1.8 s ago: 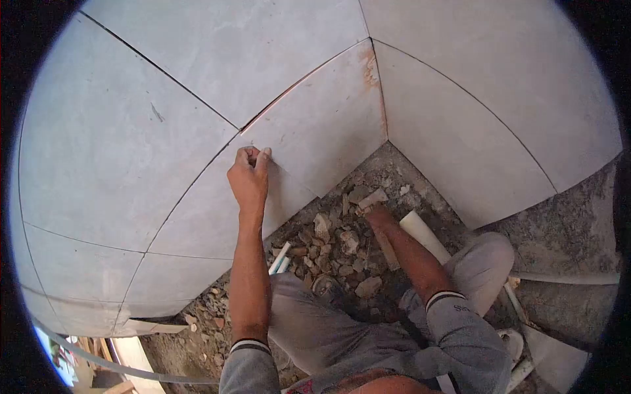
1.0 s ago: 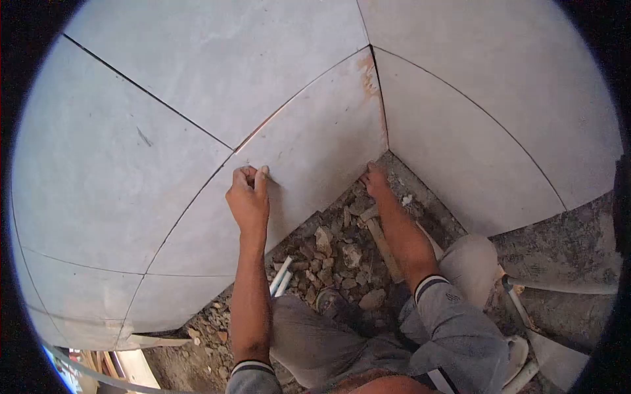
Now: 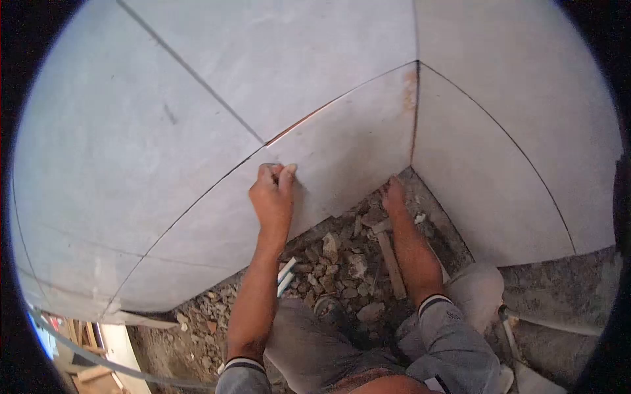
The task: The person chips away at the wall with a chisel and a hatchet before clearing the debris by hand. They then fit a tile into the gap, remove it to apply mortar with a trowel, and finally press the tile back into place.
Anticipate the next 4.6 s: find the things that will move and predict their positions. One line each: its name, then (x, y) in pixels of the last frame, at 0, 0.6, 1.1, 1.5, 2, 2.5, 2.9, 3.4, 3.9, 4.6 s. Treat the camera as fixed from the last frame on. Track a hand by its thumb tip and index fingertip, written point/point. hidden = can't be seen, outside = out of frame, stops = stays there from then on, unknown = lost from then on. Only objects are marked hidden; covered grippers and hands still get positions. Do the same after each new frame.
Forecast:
white tile with orange stain: (350, 146) (348, 147) (354, 145) (352, 143) (352, 146) (354, 150) (338, 157) (313, 163) (324, 157) (338, 149)
left hand: (290, 166)/(281, 174) (292, 165)/(282, 174) (289, 168)/(280, 170) (288, 168)/(281, 174) (289, 166)/(278, 169) (292, 164)/(275, 163) (290, 174)/(274, 163) (289, 174)/(273, 163) (285, 174)/(278, 169) (288, 172)/(281, 172)
right hand: (392, 175)/(390, 173) (393, 176)/(390, 173) (392, 175)/(392, 174) (392, 173)/(392, 172) (385, 177)/(387, 174) (382, 208)/(394, 196) (380, 253)/(381, 236) (365, 138)/(366, 108) (362, 118)/(339, 98) (378, 160)/(370, 139)

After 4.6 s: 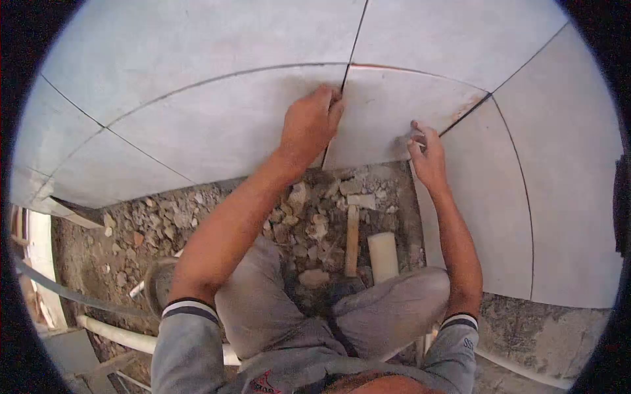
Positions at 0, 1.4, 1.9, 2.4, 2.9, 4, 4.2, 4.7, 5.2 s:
white tile with orange stain: (392, 113) (405, 116) (413, 120) (416, 122) (411, 125) (405, 117) (405, 111) (400, 112) (393, 117)
left hand: (344, 104)/(333, 100) (352, 113)/(337, 107) (361, 112)/(361, 70) (366, 100)/(352, 69) (362, 96)/(367, 66) (351, 87)/(353, 73) (343, 95)/(351, 71) (344, 92)/(345, 69) (336, 93)/(337, 71)
right hand: (411, 143)/(415, 122) (391, 159)/(390, 133) (400, 156)/(406, 123) (398, 155)/(410, 123) (424, 129)/(440, 97) (396, 165)/(394, 164) (385, 163)/(383, 162) (387, 161)/(383, 157) (382, 163)/(382, 164)

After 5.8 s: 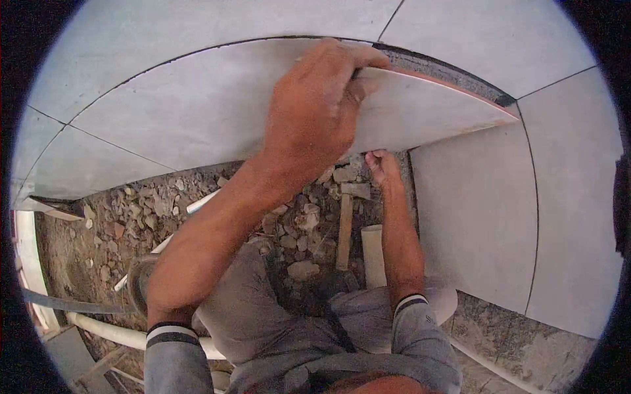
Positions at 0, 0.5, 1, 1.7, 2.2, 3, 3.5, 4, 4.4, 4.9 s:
white tile with orange stain: (406, 113) (343, 113) (260, 151) (230, 161) (235, 164) (247, 173) stops
wooden-handled hatchet: (346, 221) (346, 221) (346, 221) (346, 221) (346, 221) (346, 221) (346, 221) (346, 221) (346, 217) (440, 186)
left hand: (366, 84)/(378, 60) (230, 68)/(240, 36) (157, 128)/(150, 126) (129, 152)/(129, 149) (132, 150)/(132, 147) (183, 148)/(171, 135) (187, 143)/(175, 131) (188, 146)/(176, 128) (190, 141)/(181, 127) (189, 147)/(177, 134)
right hand: (377, 151)/(376, 150) (343, 169)/(341, 167) (292, 199)/(291, 194) (266, 212)/(262, 208) (255, 209)/(252, 206) (442, 141)/(444, 134) (409, 160)/(411, 147) (400, 185)/(401, 175) (343, 229)/(346, 215) (426, 193)/(449, 175)

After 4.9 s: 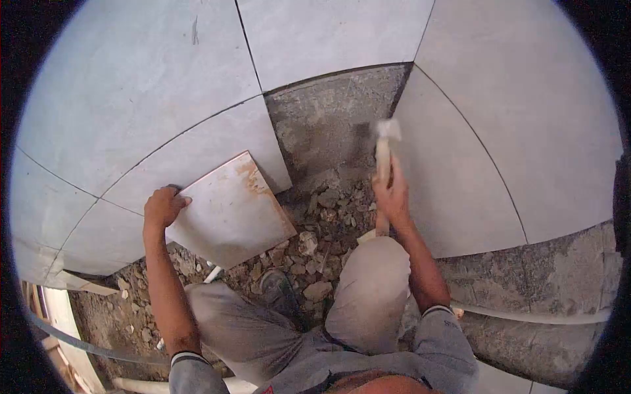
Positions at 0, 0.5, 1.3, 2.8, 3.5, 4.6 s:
wooden-handled hatchet: (383, 167) (400, 121) (385, 135) (374, 180) (371, 178) (375, 186)
right hand: (375, 178)/(391, 155) (392, 127)/(408, 109) (382, 138)/(398, 117) (370, 177)/(380, 162) (366, 178)/(378, 162) (373, 196)/(380, 180)

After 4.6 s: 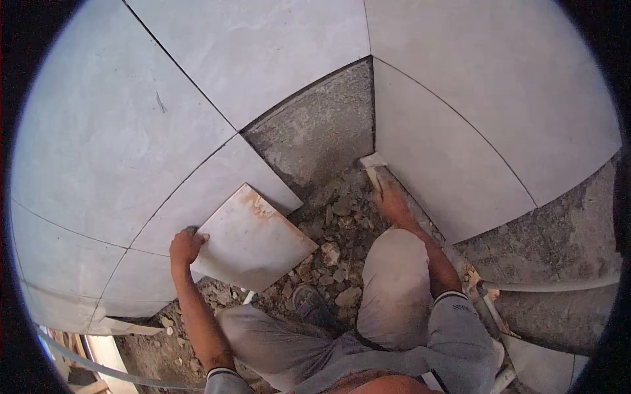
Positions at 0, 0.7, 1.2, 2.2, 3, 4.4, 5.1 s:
wooden-handled hatchet: (378, 185) (392, 199) (402, 213) (400, 216) hidden hidden hidden
right hand: (378, 195)/(382, 177) (391, 208)/(392, 191) (401, 222)/(406, 203) (411, 247)/(410, 239) (244, 129)/(242, 129) (254, 146)/(250, 124) (257, 154)/(253, 140)

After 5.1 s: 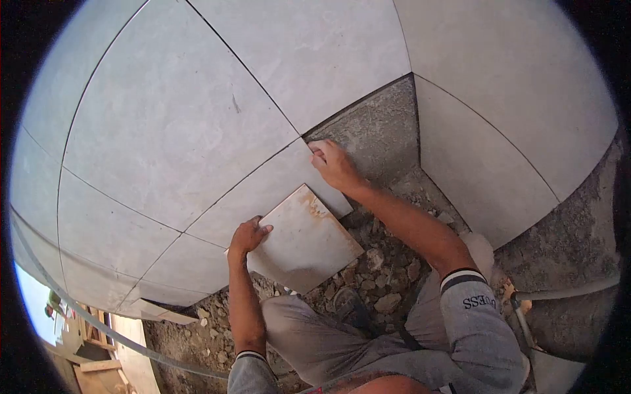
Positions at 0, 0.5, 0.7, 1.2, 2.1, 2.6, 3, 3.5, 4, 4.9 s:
wooden-handled hatchet: hidden hidden hidden (442, 229) (356, 163) (357, 163) (358, 162) (359, 163) (362, 176) (364, 188)
right hand: (316, 157)/(313, 145) (312, 154)/(316, 151) (354, 177)/(357, 174) (439, 242)/(443, 232) (350, 162)/(349, 154) (353, 162)/(354, 155) (352, 160)/(352, 155) (353, 161)/(354, 158) (355, 171)/(358, 167) (355, 182)/(361, 179)

